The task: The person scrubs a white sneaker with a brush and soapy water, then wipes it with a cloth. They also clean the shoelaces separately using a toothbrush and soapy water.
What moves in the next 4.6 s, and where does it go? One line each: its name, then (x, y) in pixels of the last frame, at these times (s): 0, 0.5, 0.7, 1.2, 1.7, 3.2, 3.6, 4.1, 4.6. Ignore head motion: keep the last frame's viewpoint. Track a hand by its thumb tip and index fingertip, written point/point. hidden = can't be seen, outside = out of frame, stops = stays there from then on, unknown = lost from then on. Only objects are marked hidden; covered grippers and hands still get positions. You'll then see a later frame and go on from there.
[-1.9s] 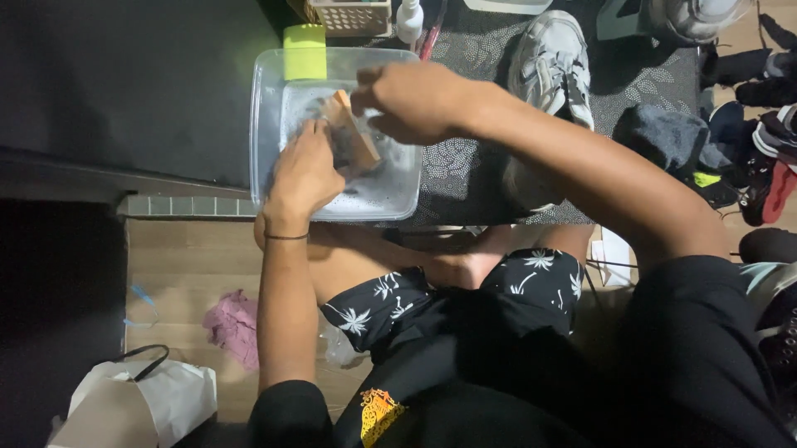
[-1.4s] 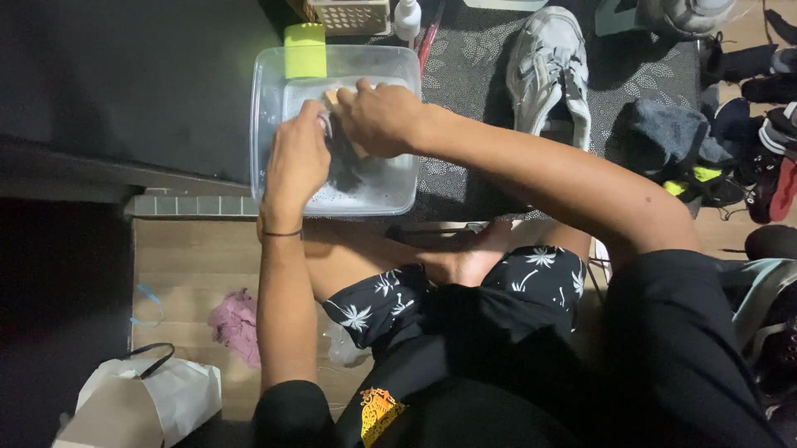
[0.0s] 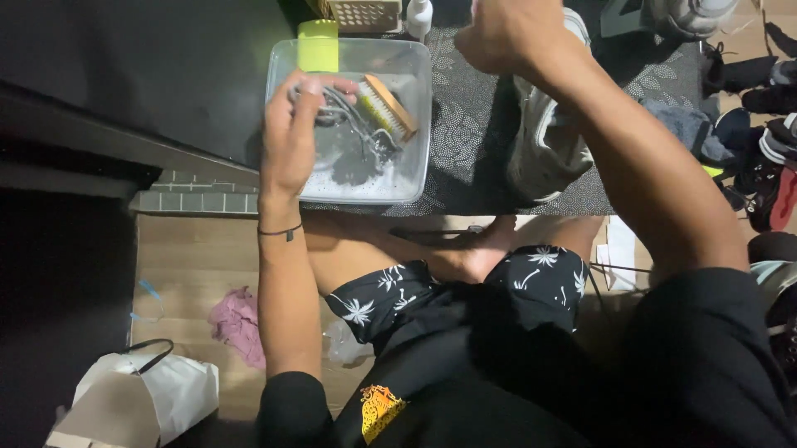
red toothbrush: hidden (422, 39) (364, 34) (341, 18) (266, 60) hidden (311, 78) (363, 74) (379, 16)
bunch of gray shoelaces: (340, 115) (305, 84) (311, 73) (336, 111) (323, 102) (345, 115) (346, 119) (333, 123) (333, 129)
left hand: (315, 90)/(335, 89) (252, 44)/(272, 55) (247, 36)/(273, 38) (297, 88)/(325, 73) (310, 90)/(325, 68) (315, 104)/(356, 82) (314, 88)/(341, 82) (280, 70)/(303, 103) (281, 88)/(302, 92)
right hand: (471, 36)/(486, 30) (406, 109)/(406, 85) (355, 125)/(374, 92) (337, 92)/(346, 81) (328, 115)/(335, 93) (298, 10)/(326, 18) (355, 117)/(368, 105) (381, 153)/(391, 139) (368, 113)/(382, 85)

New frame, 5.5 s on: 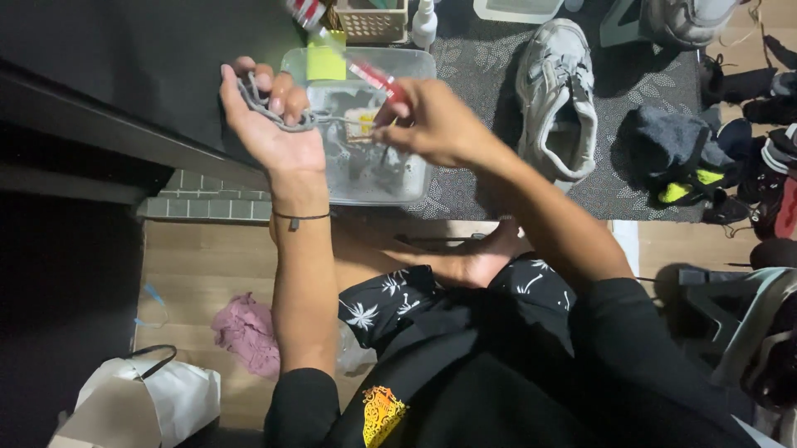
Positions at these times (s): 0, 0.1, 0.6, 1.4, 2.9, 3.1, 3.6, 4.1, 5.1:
red toothbrush: (357, 66) (375, 41) (409, 5) (316, 38) (372, 81) (366, 78) (371, 45) (354, 62) (392, 139)
bunch of gray shoelaces: (285, 117) (289, 118) (355, 105) (333, 125) (343, 125) (336, 126) (349, 102) (378, 130) (355, 108)
left hand: (225, 72)/(247, 67) (228, 74)/(249, 70) (312, 72)/(338, 59) (295, 56)/(323, 89) (286, 97)/(328, 101) (284, 89)/(316, 105) (292, 85)/(360, 80) (356, 86)/(374, 79) (324, 88)/(343, 64)
right hand: (379, 140)/(390, 125) (393, 119)/(403, 101) (375, 61)/(415, 51) (353, 46)/(337, 84) (374, 158)/(392, 130) (366, 145)/(381, 130) (356, 87)/(384, 88) (371, 102)/(396, 99) (416, 163)/(393, 127)

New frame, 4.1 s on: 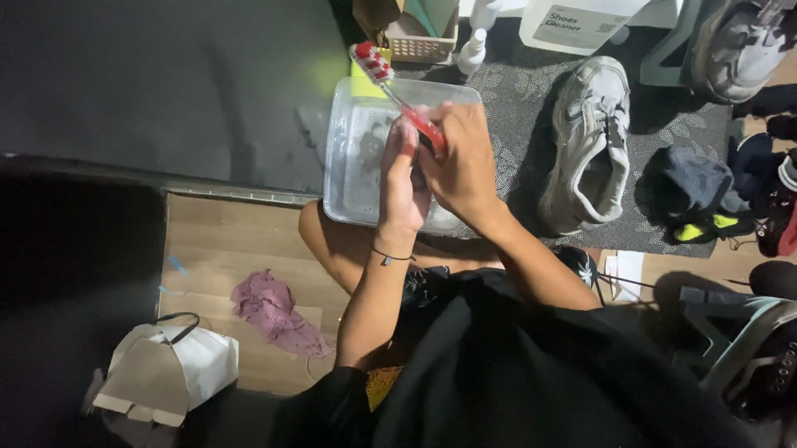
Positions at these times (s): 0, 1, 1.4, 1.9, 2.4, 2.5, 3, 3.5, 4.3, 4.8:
red toothbrush: (402, 107) (430, 178) (420, 157) (417, 157) (407, 165) (413, 186) (413, 188) (417, 190) (416, 138) (433, 144)
bunch of gray shoelaces: (417, 168) (396, 141) (403, 140) (395, 145) (382, 150) (371, 140) (363, 134) (368, 137) (392, 148) (394, 149)
left hand: (401, 125)/(417, 117) (369, 121)/(389, 100) (376, 127)/(395, 105) (367, 130)/(382, 106) (356, 131)/(367, 107) (346, 126)/(355, 102) (339, 122)/(348, 94) (344, 123)/(351, 95) (369, 132)/(376, 104) (373, 131)/(376, 109)
right hand: (413, 142)/(440, 147) (450, 201)/(433, 168) (441, 194)/(424, 161) (441, 203)/(420, 165) (436, 208)/(413, 170) (445, 220)/(422, 186) (441, 217)/(419, 186) (444, 219)/(420, 184) (442, 174)/(420, 141) (453, 180)/(436, 147)

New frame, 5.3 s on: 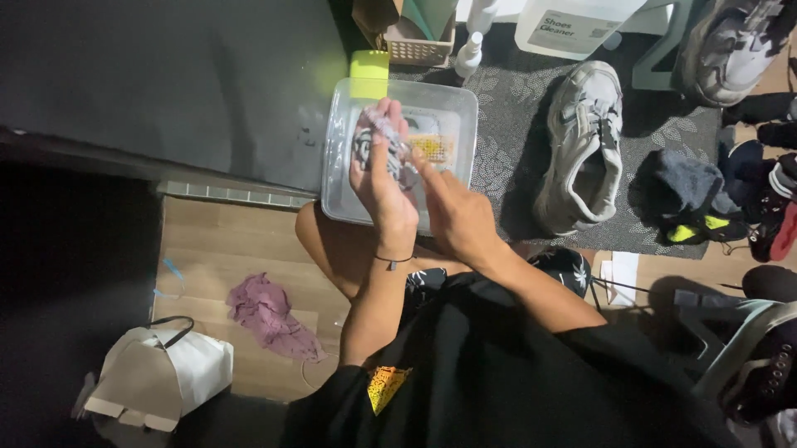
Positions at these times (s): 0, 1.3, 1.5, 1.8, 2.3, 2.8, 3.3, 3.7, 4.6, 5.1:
red toothbrush: (411, 153) (403, 151) (402, 152) (416, 196) (439, 123) (399, 100) (424, 85) (426, 146) (434, 164) (440, 162)
bunch of gray shoelaces: (385, 153) (373, 153) (372, 151) (354, 144) (375, 141) (392, 135) (395, 141) (399, 148) (395, 140) (386, 137)
left hand: (377, 132)/(367, 106) (362, 129)/(355, 113) (359, 118)/(350, 114) (337, 119)/(329, 93) (324, 119)/(352, 93) (369, 122)/(377, 104) (363, 119)/(377, 104) (370, 121)/(383, 99) (376, 120)/(390, 94) (363, 119)/(376, 100)
right hand: (433, 190)/(413, 156) (425, 183)/(405, 151) (428, 184)/(408, 150) (434, 227)/(417, 192) (433, 170)/(424, 146) (402, 149)/(404, 143) (436, 142)/(423, 117) (450, 186)/(438, 148) (453, 205)/(443, 171) (458, 205)/(450, 161)

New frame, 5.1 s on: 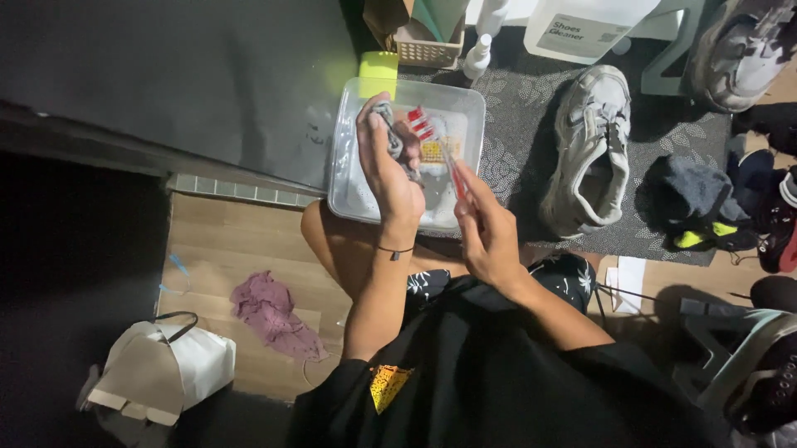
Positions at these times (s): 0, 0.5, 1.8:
red toothbrush: (447, 162) (427, 193) (423, 194)
left hand: (370, 116)/(383, 97) (376, 128)/(399, 133) (360, 132)/(389, 136)
right hand: (463, 205)/(457, 160) (441, 221)/(430, 187) (444, 229)/(433, 193)

